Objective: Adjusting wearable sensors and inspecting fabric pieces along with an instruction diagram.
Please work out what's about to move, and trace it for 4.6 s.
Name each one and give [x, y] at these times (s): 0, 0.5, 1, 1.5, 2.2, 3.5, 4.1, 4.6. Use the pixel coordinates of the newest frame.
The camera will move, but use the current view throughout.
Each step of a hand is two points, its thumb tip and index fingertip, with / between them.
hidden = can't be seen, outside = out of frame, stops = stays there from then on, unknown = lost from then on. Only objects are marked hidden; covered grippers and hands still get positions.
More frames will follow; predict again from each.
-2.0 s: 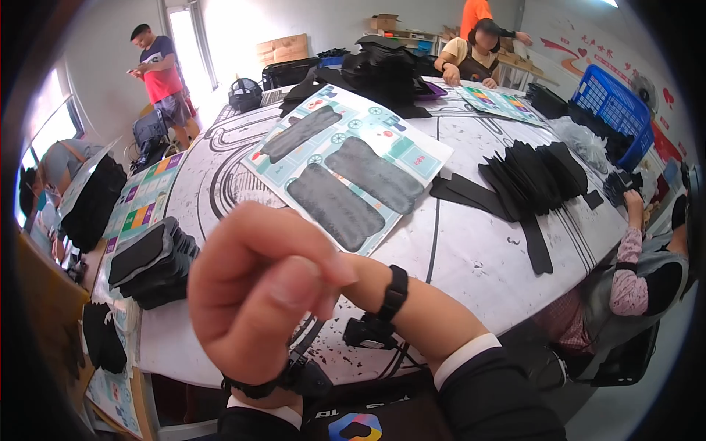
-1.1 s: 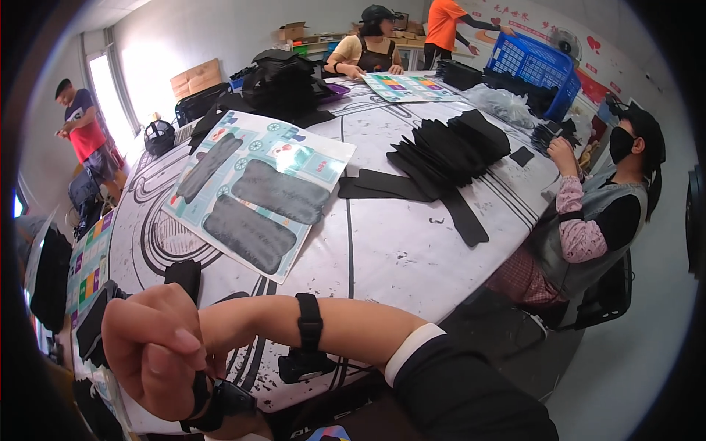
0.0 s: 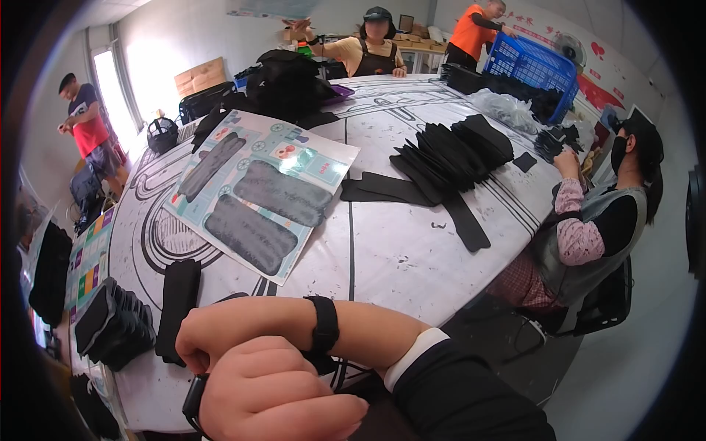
left hand: [360, 405]/[353, 401] [348, 426]/[343, 418] [373, 416]/[374, 410] [393, 409]/[405, 396] [381, 408]/[391, 397] [316, 411]/[321, 399] [304, 407]/[306, 392] [68, 336]/[90, 336]
right hand: [216, 370]/[211, 369] [209, 384]/[201, 386] [205, 405]/[200, 410] [220, 394]/[215, 397] [175, 314]/[135, 262] [207, 271]/[162, 219] [201, 255]/[175, 229] [339, 173]/[342, 179]

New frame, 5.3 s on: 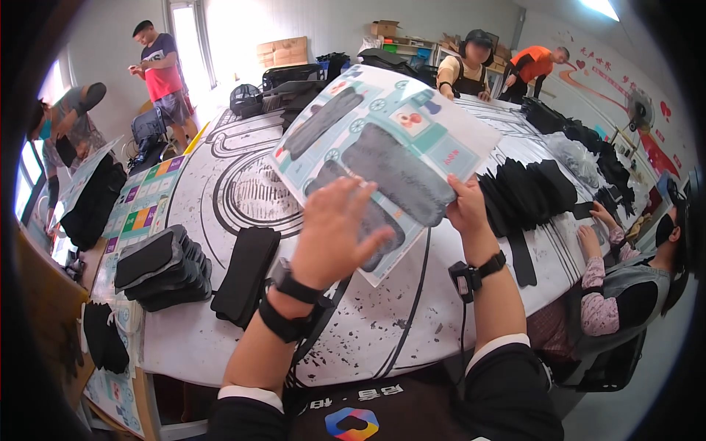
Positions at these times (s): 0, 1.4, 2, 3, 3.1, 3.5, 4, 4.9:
teal printed diagram sheet: [384, 160] [483, 96] [519, 107] [521, 111] [521, 110] [519, 108] [516, 109] [506, 96]
gray glued fabric piece: [359, 218] [310, 271] [318, 271] stops
left hand: [388, 232]/[368, 184] [307, 320]/[316, 315] [313, 323]/[321, 312] stops
right hand: [451, 175]/[454, 159] [529, 140]/[531, 135] [555, 149]/[556, 143] [556, 152]/[559, 148] [556, 152]/[559, 148] [555, 150]/[556, 146] [553, 151]/[555, 148] [558, 142]/[550, 136]

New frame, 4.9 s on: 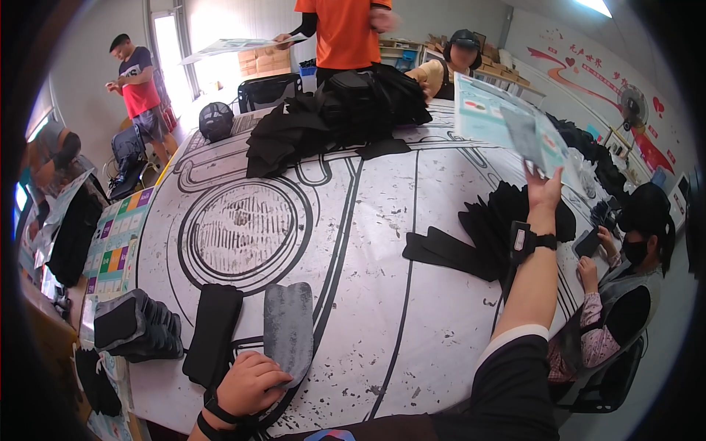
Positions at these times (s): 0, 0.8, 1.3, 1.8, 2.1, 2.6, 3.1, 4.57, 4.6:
teal printed diagram sheet: [507, 123] [493, 159] stops
gray glued fabric piece: [288, 332] [289, 332] [286, 343] [291, 347] [295, 357] [309, 356] [339, 367] [332, 368] [332, 368]
left hand: [281, 390]/[288, 380] [281, 389]/[289, 380] [278, 399]/[286, 391] [280, 405]/[289, 396] [290, 416]/[297, 405] [283, 416]/[292, 404] [289, 410]/[289, 389] [171, 400]/[162, 383] [163, 400]/[155, 383]
right hand: [562, 165]/[551, 156] [582, 156]/[566, 166] [535, 126]/[524, 125] [397, 170]/[386, 154] [353, 337]/[322, 324] [358, 339]/[339, 331] [402, 383]/[389, 377] [522, 282]/[587, 212] [561, 258]/[623, 201]

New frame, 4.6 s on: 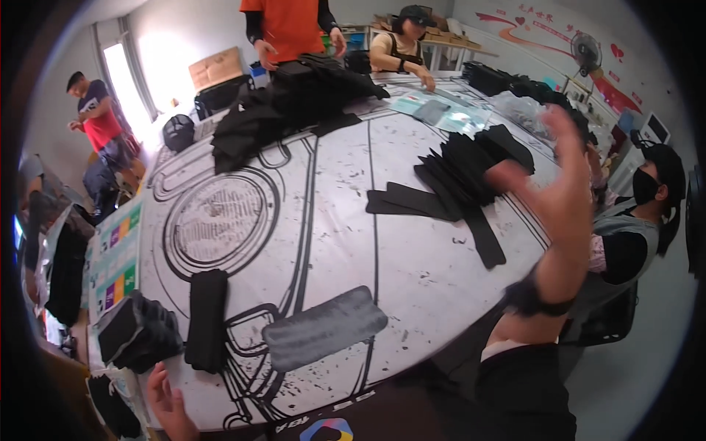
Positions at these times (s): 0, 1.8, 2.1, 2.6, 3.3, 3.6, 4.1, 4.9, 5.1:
left hand: [173, 388]/[164, 373] [182, 350]/[156, 309] [201, 326]/[188, 305] [227, 310]/[225, 302] [204, 298]/[203, 291] [167, 254]/[163, 240] [216, 195]/[206, 177] [201, 184]/[206, 162] [239, 184]/[227, 166]
right hand: [503, 170]/[551, 108] [482, 431]/[557, 391] [345, 256]/[330, 243] [359, 218]/[355, 221] [350, 224]/[346, 225] [292, 354]/[267, 317] [251, 371]/[248, 335] [259, 367]/[252, 328] [256, 369]/[253, 330]

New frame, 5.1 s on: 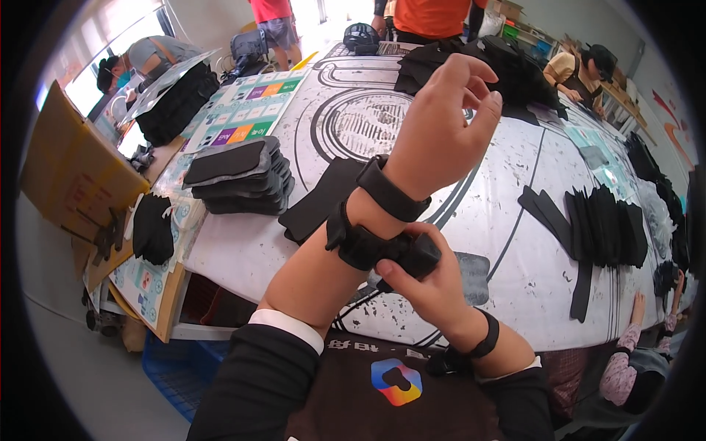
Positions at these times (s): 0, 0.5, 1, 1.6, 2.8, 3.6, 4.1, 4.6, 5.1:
black fabric piece: [320, 197] [320, 197] [320, 197] [320, 197] [320, 197] [320, 197] [320, 197] [341, 192] [328, 117]
left hand: [498, 100]/[489, 80] [513, 228]/[515, 194] [520, 275]/[509, 246] [509, 275]/[503, 255] [426, 115]/[432, 114] [351, 211]/[344, 188] [338, 214]/[338, 192] [326, 204]/[331, 197] [302, 166]/[309, 146]
right hand: [382, 267]/[396, 231] [577, 123]/[568, 111] [547, 107]/[547, 100] [492, 138]/[489, 133] [478, 136]/[466, 135] [546, 184]/[538, 183] [543, 211]/[537, 209] [543, 217]/[537, 216] [573, 356]/[580, 324]

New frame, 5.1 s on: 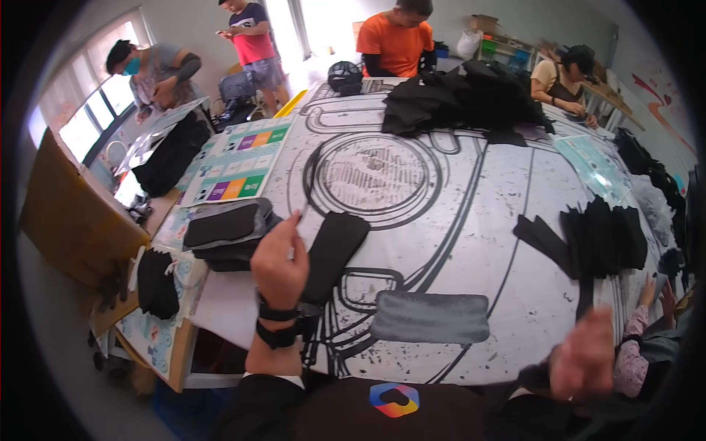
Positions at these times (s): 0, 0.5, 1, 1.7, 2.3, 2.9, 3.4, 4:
black fabric piece: [310, 190] [337, 213] [372, 242] [428, 327] [433, 316] [427, 324] stops
right hand: [567, 388]/[571, 359] outside [526, 366]/[532, 346] [478, 333]/[473, 325] [488, 323]/[487, 329] [482, 332]/[483, 338] [477, 339]/[482, 346] [478, 339]/[481, 345]

